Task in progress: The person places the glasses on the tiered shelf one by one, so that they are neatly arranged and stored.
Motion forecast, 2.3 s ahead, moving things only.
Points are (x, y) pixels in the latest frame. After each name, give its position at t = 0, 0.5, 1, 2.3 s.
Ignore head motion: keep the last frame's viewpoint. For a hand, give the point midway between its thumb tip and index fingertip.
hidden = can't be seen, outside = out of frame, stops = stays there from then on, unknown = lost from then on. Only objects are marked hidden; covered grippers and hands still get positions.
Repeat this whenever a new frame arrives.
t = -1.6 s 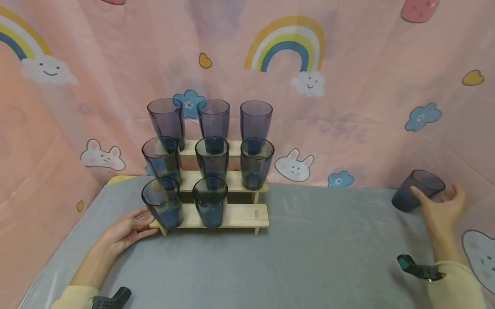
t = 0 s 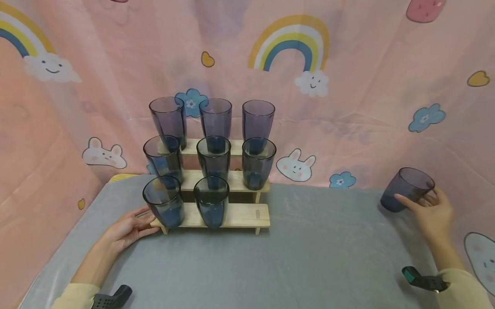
translucent purple-blue drinking glass: (407, 189) (390, 185) (365, 186) (283, 194)
right hand: (415, 188) (400, 183) (377, 184) (295, 193)

